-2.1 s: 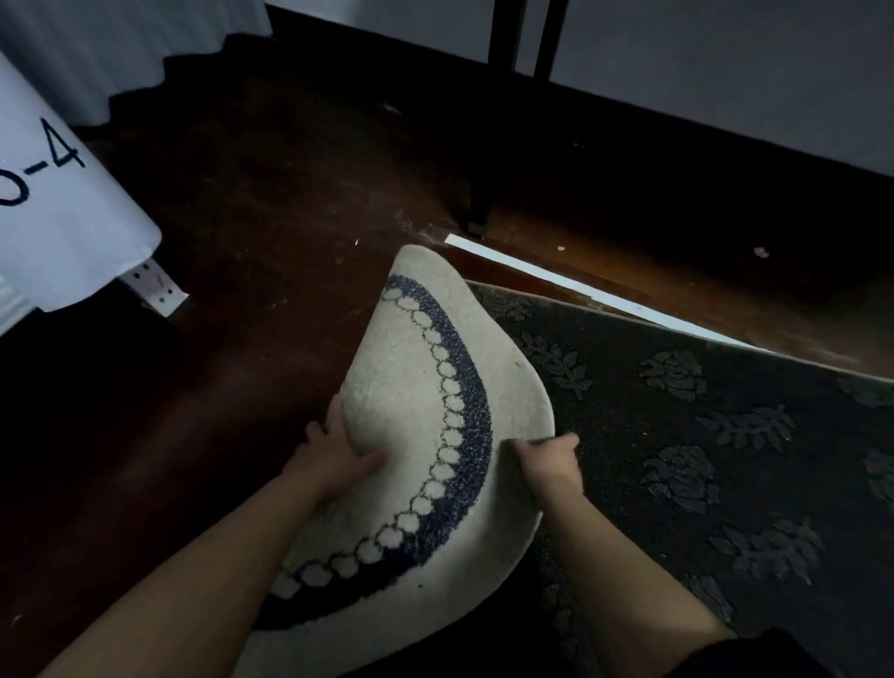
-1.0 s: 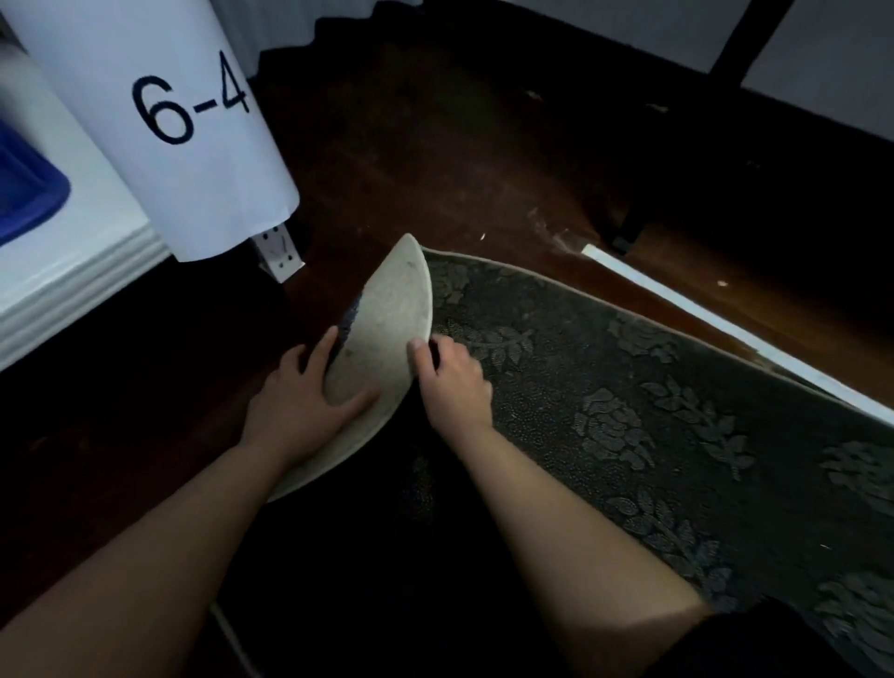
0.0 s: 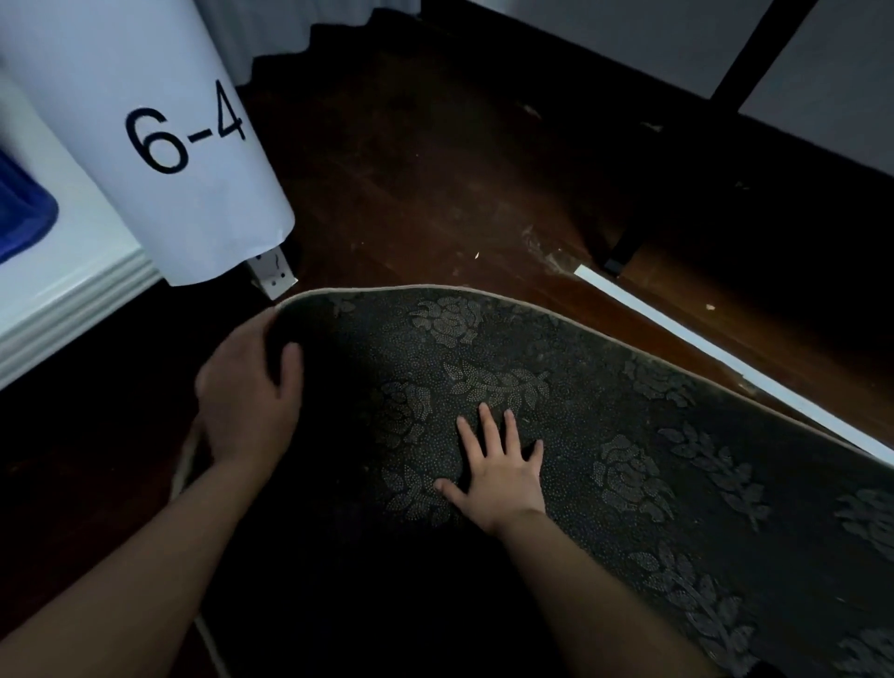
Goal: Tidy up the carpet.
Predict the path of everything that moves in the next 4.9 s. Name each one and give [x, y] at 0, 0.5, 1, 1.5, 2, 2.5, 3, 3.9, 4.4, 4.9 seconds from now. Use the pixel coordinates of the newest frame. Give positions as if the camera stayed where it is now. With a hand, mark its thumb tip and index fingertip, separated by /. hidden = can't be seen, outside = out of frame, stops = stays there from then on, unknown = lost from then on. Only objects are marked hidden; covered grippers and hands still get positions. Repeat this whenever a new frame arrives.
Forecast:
dark oval floral carpet: [622, 524] [576, 508] [513, 462] [546, 429] [509, 415] [473, 417] [483, 440] [525, 538] [587, 567] [597, 586]
left hand: [291, 341]/[272, 309] [417, 421]/[393, 366] [373, 403]/[352, 371] [370, 403]/[346, 373] [282, 410]/[270, 378] [268, 416]/[261, 381] [261, 411]/[257, 381] [275, 540]/[261, 499] [306, 606]/[286, 567] [335, 642]/[300, 585]
right hand: [438, 472]/[461, 412] [520, 369]/[551, 337] [459, 327]/[492, 296] [396, 327]/[410, 295] [359, 338]/[374, 304] [296, 336]/[317, 297] [274, 419]/[275, 383] [301, 553]/[306, 493] [350, 628]/[359, 562] [363, 650]/[374, 576]

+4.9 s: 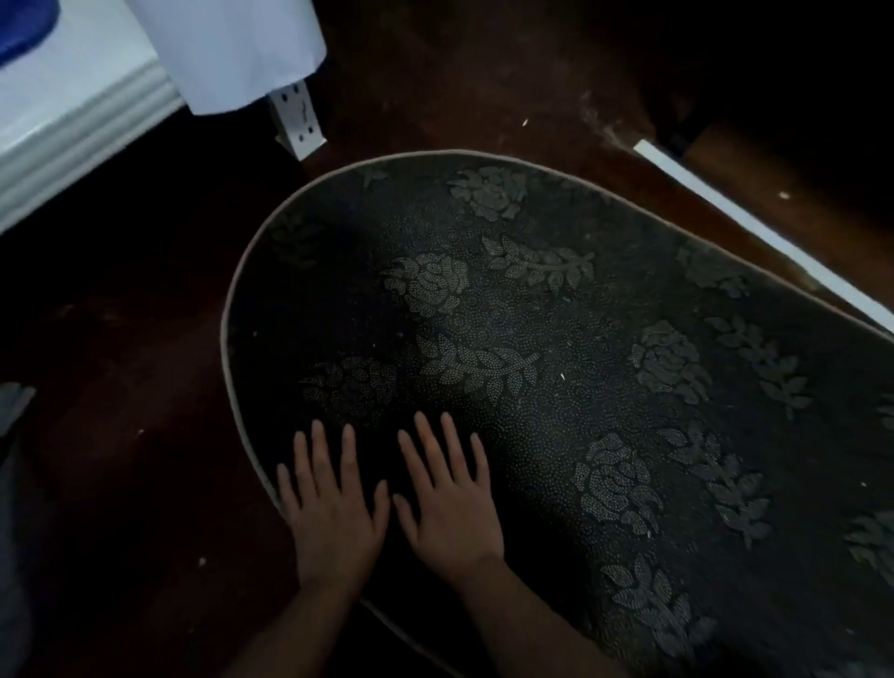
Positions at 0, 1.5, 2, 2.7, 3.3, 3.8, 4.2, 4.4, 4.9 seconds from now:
dark oval floral carpet: [629, 454] outside outside [836, 589] [792, 553] [781, 554] [786, 545] [786, 534] [782, 526]
left hand: [373, 483]/[339, 435] outside outside outside/[816, 581] outside/[720, 539] [712, 671]/[702, 535] [708, 651]/[701, 518] [706, 637]/[699, 509] [700, 621]/[698, 499]
right hand: [399, 491]/[409, 433] outside outside outside outside outside outside outside [816, 675]/outside

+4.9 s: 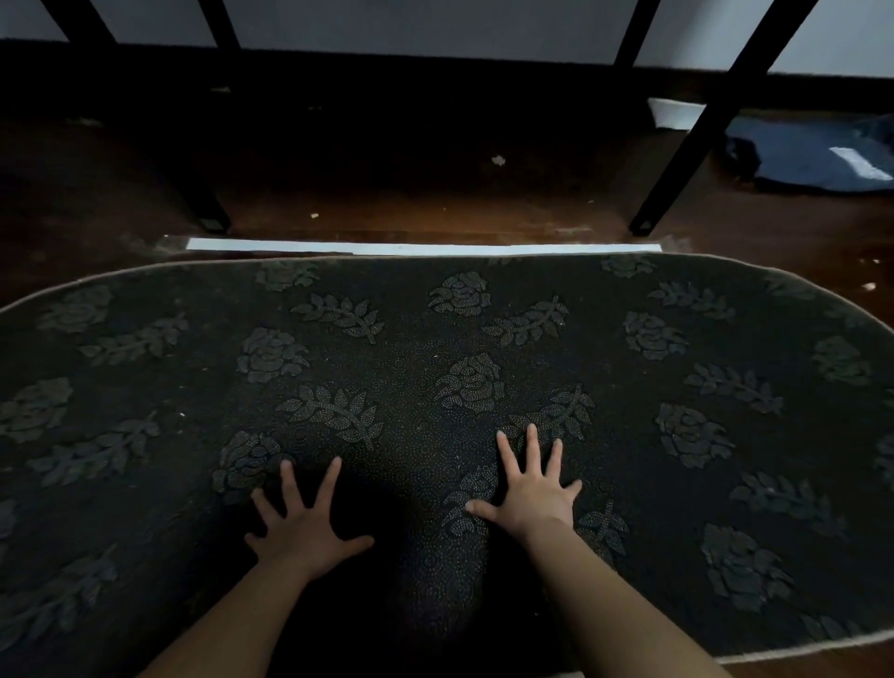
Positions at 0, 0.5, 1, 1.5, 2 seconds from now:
left hand: [378, 540]/[338, 456] [370, 532]/[333, 449] [360, 525]/[328, 441] [355, 529]/[320, 443] [353, 533]/[320, 445]
right hand: [465, 505]/[503, 429] [456, 497]/[495, 423] [449, 491]/[490, 419] [446, 494]/[485, 423] [446, 497]/[484, 425]

